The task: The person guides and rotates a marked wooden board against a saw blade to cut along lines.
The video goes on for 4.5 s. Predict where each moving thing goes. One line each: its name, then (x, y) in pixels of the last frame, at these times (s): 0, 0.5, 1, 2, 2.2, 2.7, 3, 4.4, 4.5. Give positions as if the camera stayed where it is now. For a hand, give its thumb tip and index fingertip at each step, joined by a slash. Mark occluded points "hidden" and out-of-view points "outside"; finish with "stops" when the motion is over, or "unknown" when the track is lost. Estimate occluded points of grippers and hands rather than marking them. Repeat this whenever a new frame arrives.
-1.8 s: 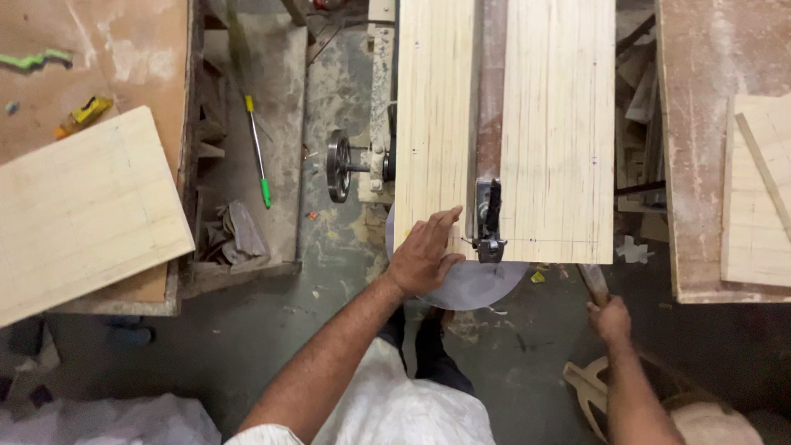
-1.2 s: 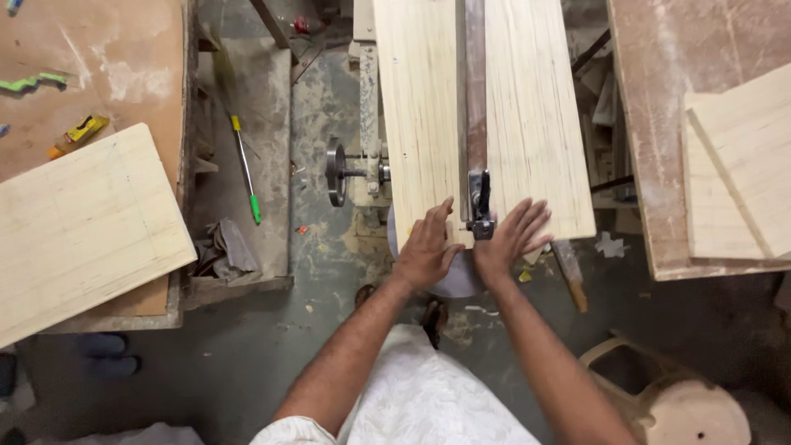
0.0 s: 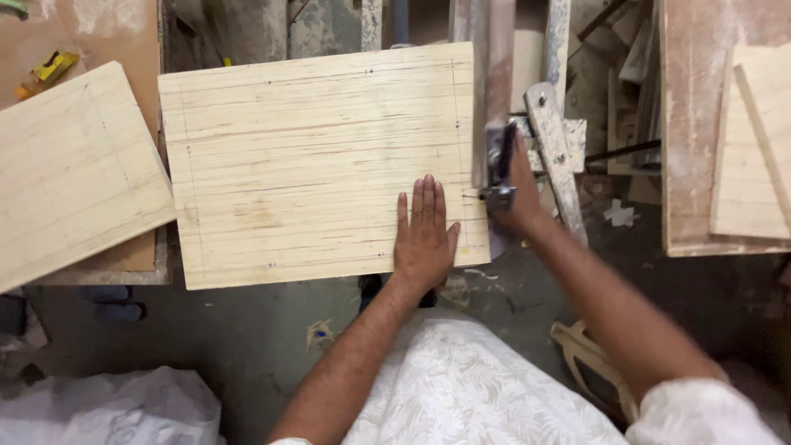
pencil-marked wooden board: (324, 167) (328, 138) (326, 148) (321, 139) stops
left hand: (458, 227)/(435, 185) (452, 215)/(445, 175) (399, 240)/(399, 234) (398, 233)/(393, 225) (399, 233)/(391, 226) (399, 234)/(391, 226) (399, 232)/(392, 225) stops
right hand: (482, 166)/(493, 128) (489, 213)/(488, 186) (485, 208)/(479, 192) (485, 205)/(481, 185) (486, 206)/(481, 195) (485, 202)/(482, 182) (485, 201)/(482, 177) (487, 196)/(482, 181) (485, 194)/(482, 188)

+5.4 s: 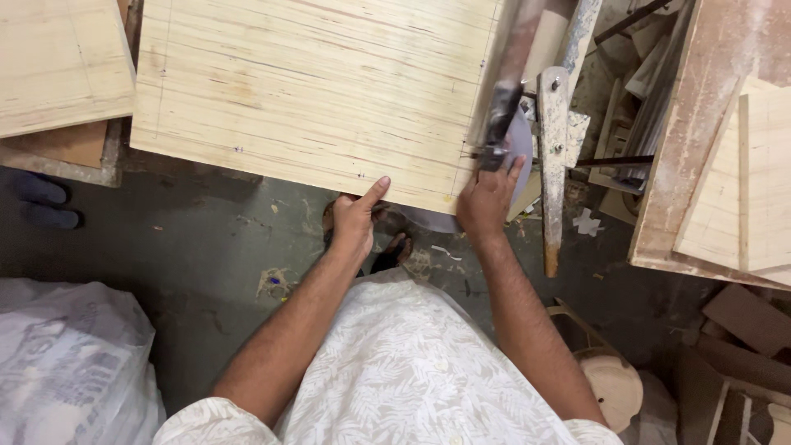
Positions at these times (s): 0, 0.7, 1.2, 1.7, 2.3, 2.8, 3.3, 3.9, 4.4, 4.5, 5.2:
left hand: (385, 182)/(380, 179) (385, 180)/(380, 178) (385, 176)/(380, 175) (385, 175)/(378, 173) (386, 173)/(381, 170) (387, 168)/(379, 160) (386, 165)/(381, 160) (389, 164)/(382, 160) (390, 161)/(381, 159) stops
right hand: (478, 179)/(485, 151) (471, 172)/(479, 152) (474, 167)/(493, 140) (478, 164)/(509, 135) (480, 160)/(516, 133) (480, 164)/(528, 139) (481, 162)/(510, 120) (487, 146)/(500, 113) (488, 154)/(497, 111) (487, 149)/(498, 126) (489, 148)/(488, 140)

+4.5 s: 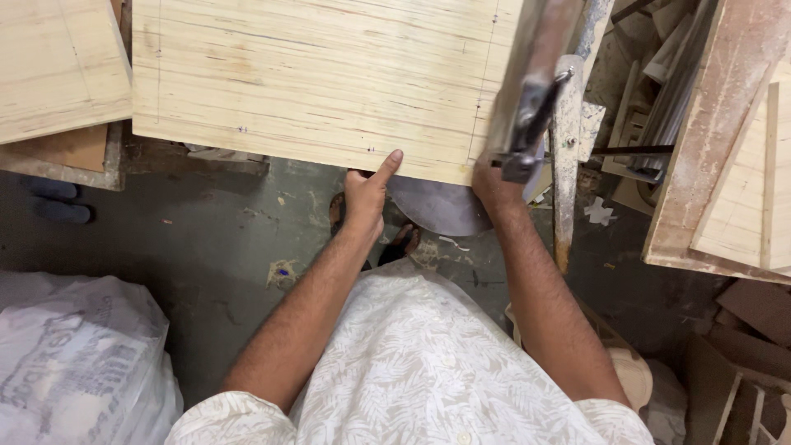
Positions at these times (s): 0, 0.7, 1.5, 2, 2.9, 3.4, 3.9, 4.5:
pencil-marked wooden board: (319, 52) (315, 53) (316, 55) (310, 58) (285, 80) (282, 151) (301, 197) (327, 240)
left hand: (399, 155)/(387, 150) (396, 155)/(384, 149) (396, 155)/(387, 148) (395, 160)/(386, 151) (395, 178)/(389, 172) (280, 233)/(269, 226) (224, 304)/(213, 306) (309, 367)/(293, 354)
right hand: (498, 142)/(510, 118) (500, 141)/(499, 132) (492, 140)/(500, 109) (497, 111)/(513, 84) (464, 80)/(471, 82) (466, 121)/(456, 97) (471, 134)/(469, 99) (472, 78)/(462, 40)

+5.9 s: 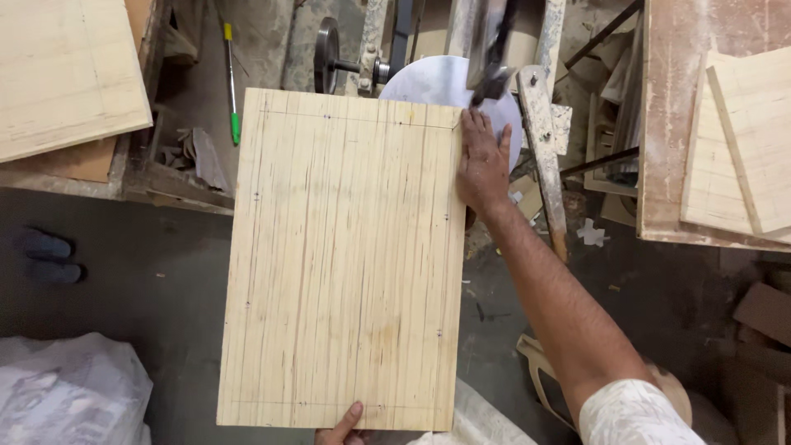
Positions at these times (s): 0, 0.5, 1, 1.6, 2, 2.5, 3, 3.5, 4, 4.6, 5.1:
pencil-marked wooden board: (346, 257) (347, 256) (345, 255) (346, 253) (345, 254) (345, 251) (332, 235) (331, 241) (326, 232) (336, 241) (336, 236)
left hand: (359, 406)/(339, 390) (358, 401)/(335, 394) (361, 409)/(339, 389) (357, 401)/(335, 390) (357, 402)/(336, 389) (358, 402)/(338, 389) (338, 397)/(334, 378) (337, 395)/(328, 379) (327, 390)/(323, 379) (348, 394)/(341, 380) (348, 388)/(344, 375)
right hand: (466, 148)/(465, 116) (471, 143)/(466, 111) (468, 142)/(464, 106) (468, 138)/(463, 110) (467, 139)/(462, 107) (466, 134)/(462, 103) (469, 133)/(463, 102) (464, 138)/(462, 100) (461, 134)/(455, 108) (462, 133)/(458, 94) (461, 129)/(453, 108)

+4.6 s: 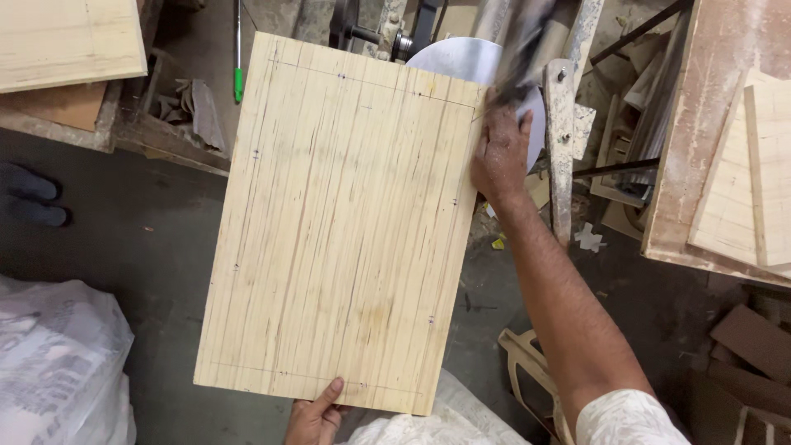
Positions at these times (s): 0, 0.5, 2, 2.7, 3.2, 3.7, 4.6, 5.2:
pencil-marked wooden board: (345, 224) (344, 219) (338, 218) (337, 213) (339, 215) (331, 212) (333, 208) (336, 204)
left hand: (338, 380)/(331, 364) (338, 374)/(334, 360) (333, 377)/(322, 361) (329, 375)/(322, 361) (336, 379)/(328, 361) (321, 378)/(313, 358) (323, 371)/(320, 355) (327, 369)/(322, 352)
right hand: (489, 129)/(491, 89) (488, 125)/(482, 103) (482, 120)/(479, 93) (483, 119)/(485, 88) (481, 120)/(484, 99) (478, 129)/(481, 108) (484, 123)/(491, 94) (487, 128)/(493, 94)

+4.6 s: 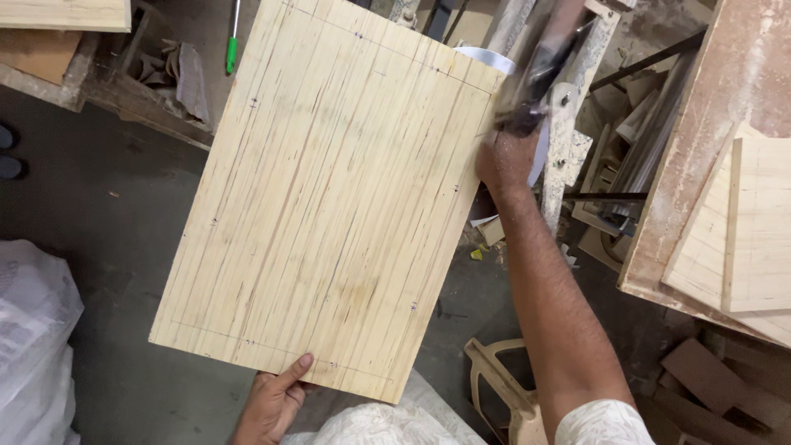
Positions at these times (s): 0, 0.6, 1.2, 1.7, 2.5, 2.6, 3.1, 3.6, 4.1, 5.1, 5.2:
pencil-marked wooden board: (335, 190) (338, 187) (340, 183) (343, 178) (344, 177) (345, 177) (344, 176) (347, 173) (346, 169) stops
left hand: (305, 356)/(302, 340) (309, 354)/(304, 337) (312, 350)/(308, 334) (315, 348)/(308, 331) (317, 346)/(312, 329) (317, 345)/(314, 327) (316, 346)/(312, 327) (320, 345)/(316, 325) (319, 342)/(316, 323) stops
right hand: (496, 125)/(506, 98) (498, 131)/(508, 98) (506, 122)/(522, 95) (501, 120)/(520, 98) (509, 94)/(528, 65) (510, 95)/(525, 65) (495, 91)/(512, 85) (510, 83)/(522, 56) (517, 81)/(525, 50) (573, 91)/(547, 47) (585, 92)/(541, 48)

